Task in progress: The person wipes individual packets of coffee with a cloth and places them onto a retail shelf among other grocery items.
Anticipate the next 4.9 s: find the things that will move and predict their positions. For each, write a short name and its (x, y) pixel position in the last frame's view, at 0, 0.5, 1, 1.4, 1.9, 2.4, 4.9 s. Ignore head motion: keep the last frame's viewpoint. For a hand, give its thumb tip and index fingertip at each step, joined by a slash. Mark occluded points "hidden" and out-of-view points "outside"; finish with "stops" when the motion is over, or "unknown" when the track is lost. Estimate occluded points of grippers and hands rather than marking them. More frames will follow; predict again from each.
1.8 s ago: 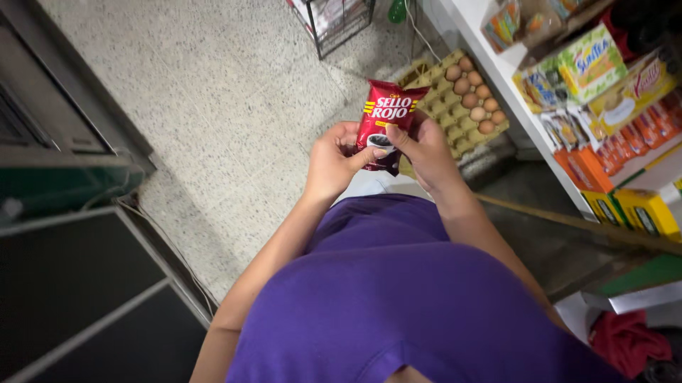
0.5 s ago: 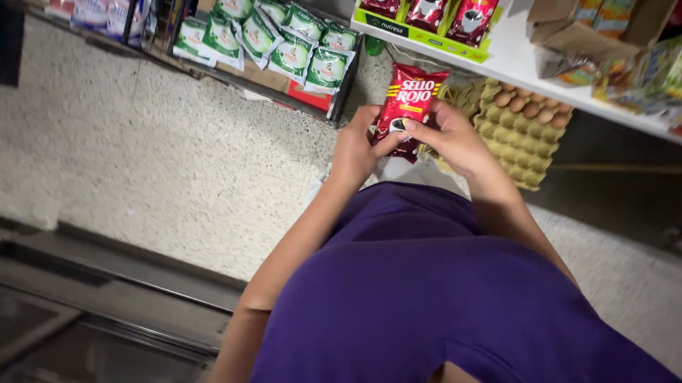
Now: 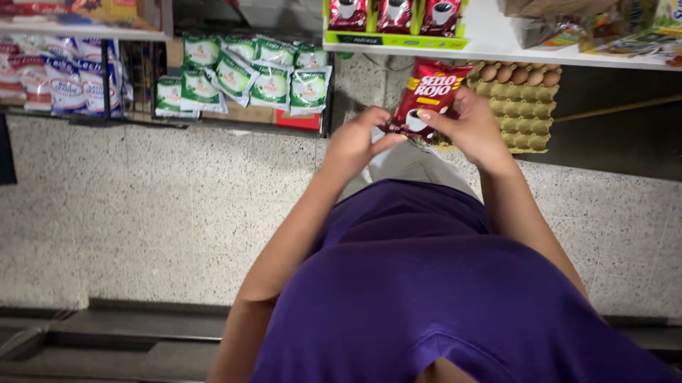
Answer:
red Sello Rojo coffee packet: (428, 100) (474, 22) (492, 18) (510, 24) outside outside hidden
left hand: (404, 139)/(388, 115) (407, 38)/outside (393, 16)/outside (393, 9)/outside (400, 13)/outside (393, 9)/outside outside
right hand: (422, 115)/(425, 96) (472, 25)/(478, 10) (490, 25)/(497, 10) (506, 31)/(513, 20) outside outside unknown

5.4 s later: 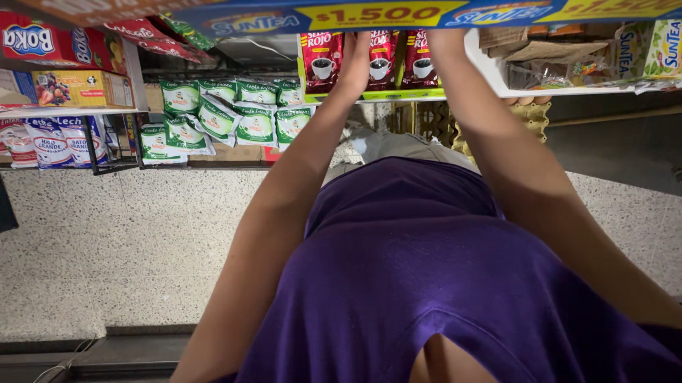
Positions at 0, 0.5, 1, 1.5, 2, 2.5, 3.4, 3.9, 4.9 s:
left hand: (363, 25)/(352, 13) (366, 51)/(348, 42) (385, 66)/(349, 38) (393, 100)/(380, 53) (387, 109)/(378, 63) (390, 122)/(371, 80) (371, 196)/(333, 154) (426, 268)/(411, 216) outside
right hand: outside (395, 42)/(385, 39) (401, 42)/(394, 34) (412, 37)/(401, 32) (379, 66)/(399, 34) (350, 82)/(363, 33) (413, 174)/(433, 126) (473, 254)/(510, 215) outside

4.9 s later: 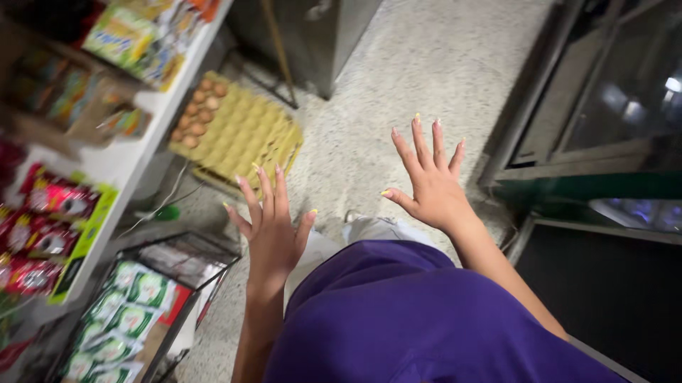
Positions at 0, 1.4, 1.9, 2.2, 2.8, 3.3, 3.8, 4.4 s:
left hand: (316, 213)/(276, 172) outside outside outside outside outside outside outside
right hand: (380, 194)/(397, 133) outside outside outside outside outside outside outside

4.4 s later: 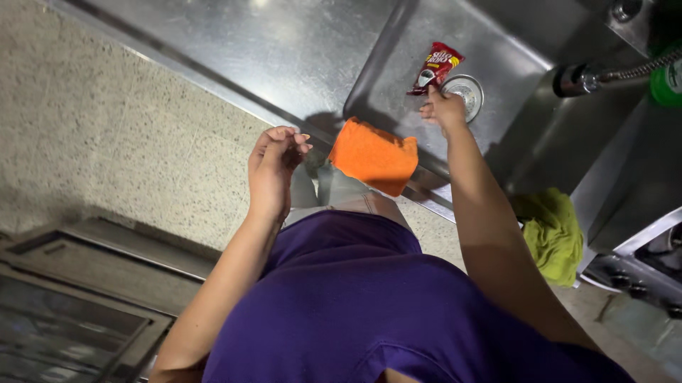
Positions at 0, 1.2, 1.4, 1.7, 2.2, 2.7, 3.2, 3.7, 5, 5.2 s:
red Sello Rojo coffee packet: (436, 69) (148, 119) (97, 124) (29, 125) outside outside outside outside outside outside
left hand: (284, 137)/(291, 133) outside outside outside outside outside outside outside outside outside
right hand: (428, 87)/(425, 103) (63, 140)/(71, 152) (8, 148)/(21, 152) outside outside outside outside outside outside outside

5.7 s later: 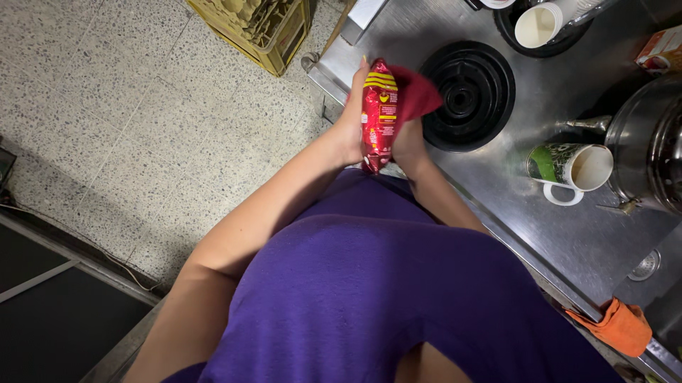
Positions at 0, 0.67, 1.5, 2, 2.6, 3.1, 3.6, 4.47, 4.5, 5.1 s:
red Sello Rojo coffee packet: (378, 115) (378, 93) (382, 102) (334, 71) (353, 71) (363, 93) (354, 104) (328, 97) (326, 95) (330, 82)
red cloth: (411, 96) (421, 94) (410, 89) (370, 121) (423, 110) (418, 112) (382, 113) (363, 120) (364, 120) (413, 104)
left hand: (360, 58)/(411, 78) (372, 73)/(362, 42) (386, 89)/(383, 48) (350, 58)/(320, 19) (328, 54)/(356, 45) (329, 57)/(355, 42) (337, 69)/(358, 38) (313, 64)/(308, 38) (310, 61)/(307, 35) (293, 41)/(329, 25)
right hand: (378, 106)/(385, 79) (416, 94)/(400, 61) (396, 94)/(395, 62) (336, 113)/(351, 59) (461, 109)/(407, 82) (440, 115)/(392, 80) (363, 138)/(355, 90) (351, 124)/(340, 80) (353, 127)/(339, 84) (453, 89)/(394, 68)

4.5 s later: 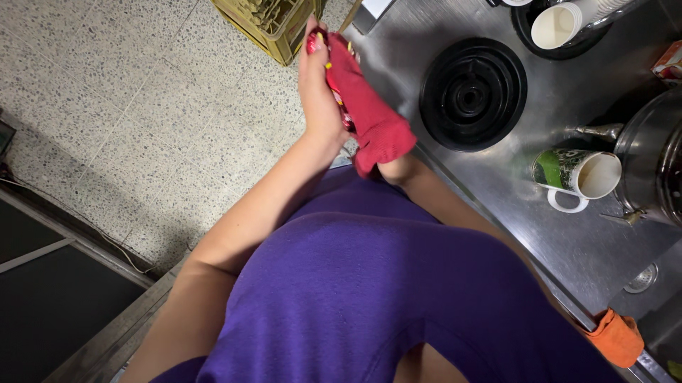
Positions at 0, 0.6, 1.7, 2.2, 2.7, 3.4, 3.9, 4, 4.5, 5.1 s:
red Sello Rojo coffee packet: (334, 83) (339, 69) (367, 86) (360, 100) (320, 79) (322, 76) (285, 84) (275, 92) (177, 86) outside
red cloth: (371, 111) (423, 98) (405, 105) (394, 90) (384, 119) (410, 98) (420, 96) stops
left hand: (319, 46)/(318, 19) (304, 23)/(341, 8) (359, 48)/(357, 28) (355, 67)/(375, 60) (296, 42)/(324, 10) (276, 52)/(311, 31) (275, 62)/(212, 15) (244, 61)/(194, 21) (132, 33)/(139, 49) outside
right hand: (360, 117)/(348, 71) (466, 84)/(406, 58) (414, 107)/(367, 76) (376, 91)/(363, 63) (362, 128)/(349, 93) (404, 85)/(411, 76) (298, 100)/(298, 74) (286, 104)/(285, 80) (215, 121)/(204, 84) outside

